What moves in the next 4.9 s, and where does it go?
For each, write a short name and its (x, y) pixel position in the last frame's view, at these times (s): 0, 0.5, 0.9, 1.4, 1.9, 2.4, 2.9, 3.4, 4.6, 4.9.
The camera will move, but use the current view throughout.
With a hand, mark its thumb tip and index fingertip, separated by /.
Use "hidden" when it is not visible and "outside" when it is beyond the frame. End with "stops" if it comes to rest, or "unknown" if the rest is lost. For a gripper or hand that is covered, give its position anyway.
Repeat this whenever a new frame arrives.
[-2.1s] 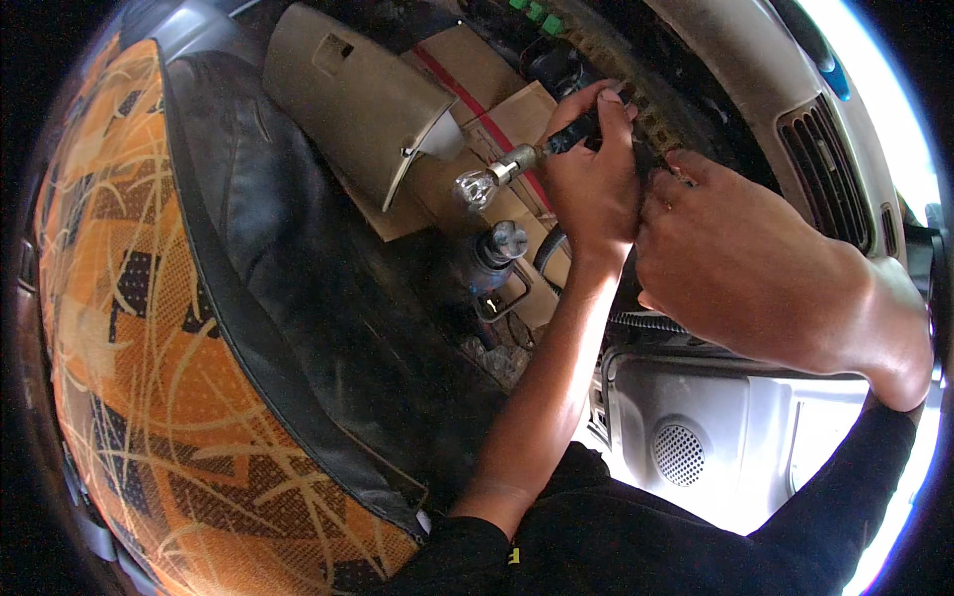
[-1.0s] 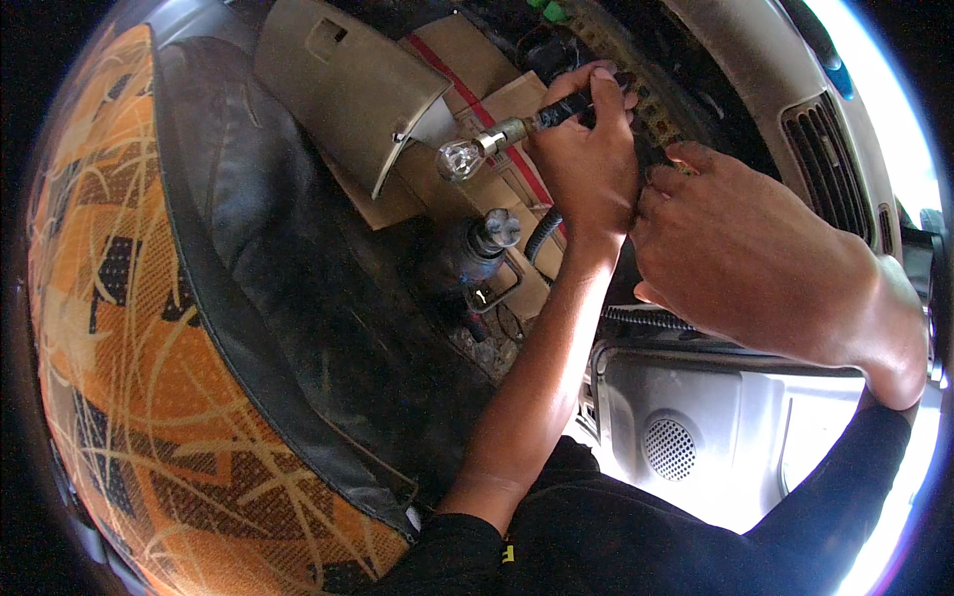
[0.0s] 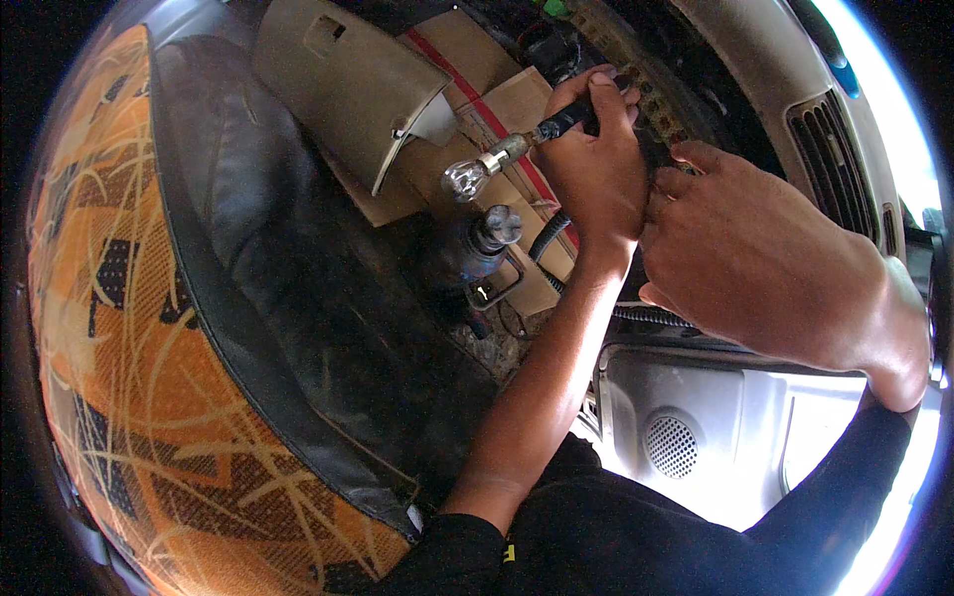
test light with bulb and black handle: (525, 142) (514, 139) (520, 135) (515, 103) (513, 122) (517, 122) (512, 107) (520, 102) (516, 121) (511, 133)
right hand: (675, 298)/(710, 271) (665, 284)/(697, 258) (670, 286)/(699, 255) (660, 281)/(685, 240) (665, 292)/(696, 262) (666, 296)/(692, 258) (664, 295)/(682, 253) (644, 293)/(661, 250) (649, 304)/(676, 260) (648, 303)/(674, 255)

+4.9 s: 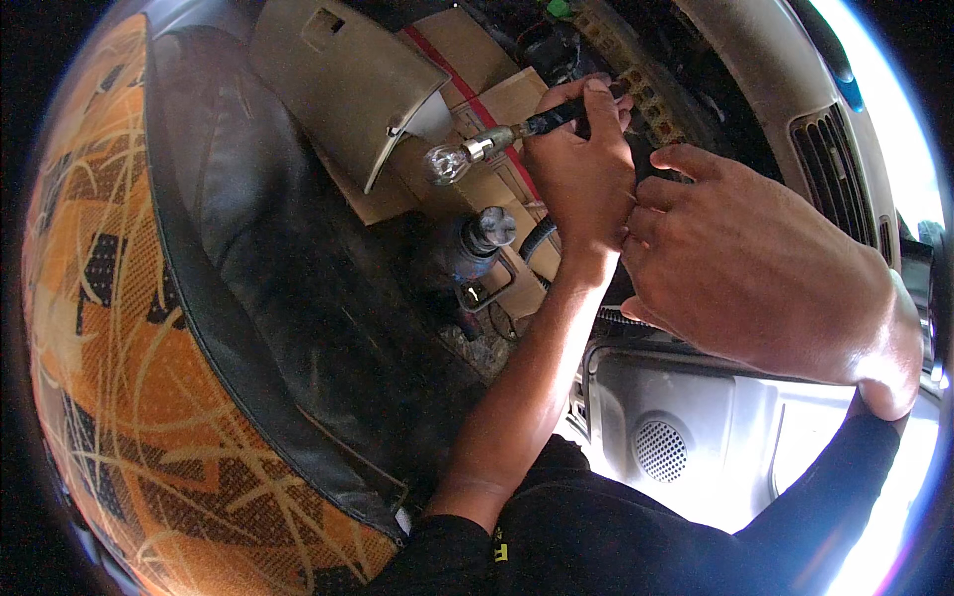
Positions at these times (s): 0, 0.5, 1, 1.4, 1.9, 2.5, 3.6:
test light with bulb and black handle: (516, 133) (533, 109) (529, 122) (528, 127) (541, 91) (538, 119) (558, 98)
left hand: (591, 85)/(608, 91) (609, 78)/(615, 89) (615, 83)/(617, 95) (608, 85)/(620, 95) (619, 76)/(618, 91) (619, 87)/(630, 102) (639, 122)/(632, 137)
right hand: (647, 310)/(675, 263) (652, 310)/(678, 261) (659, 317)/(664, 247) (645, 317)/(661, 247) (637, 307)/(659, 241) (642, 323)/(663, 259) (660, 323)/(680, 272)

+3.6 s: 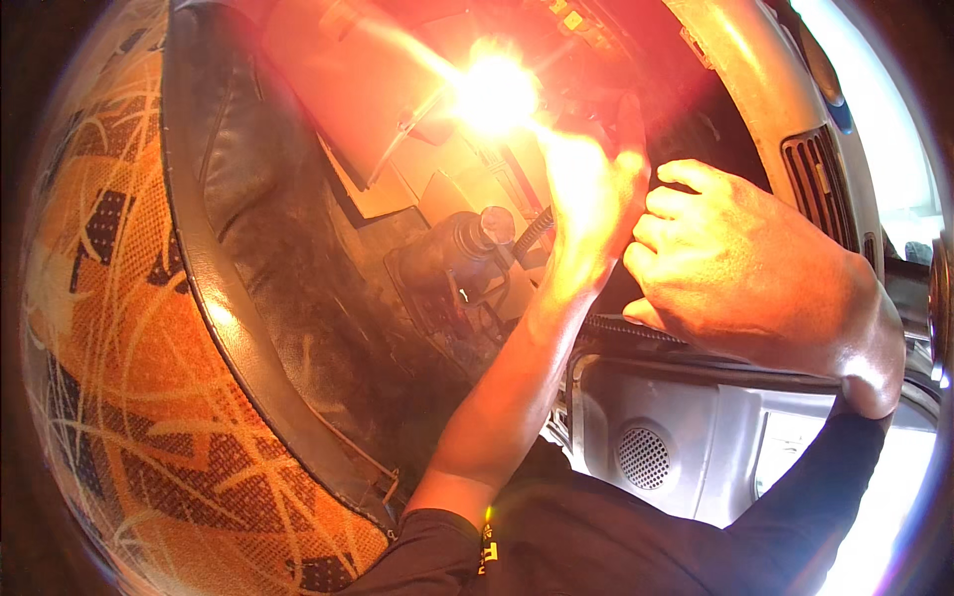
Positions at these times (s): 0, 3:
test light with bulb and black handle: (555, 104) (526, 117)
left hand: (631, 131)/(624, 145) (620, 102)/(619, 116)

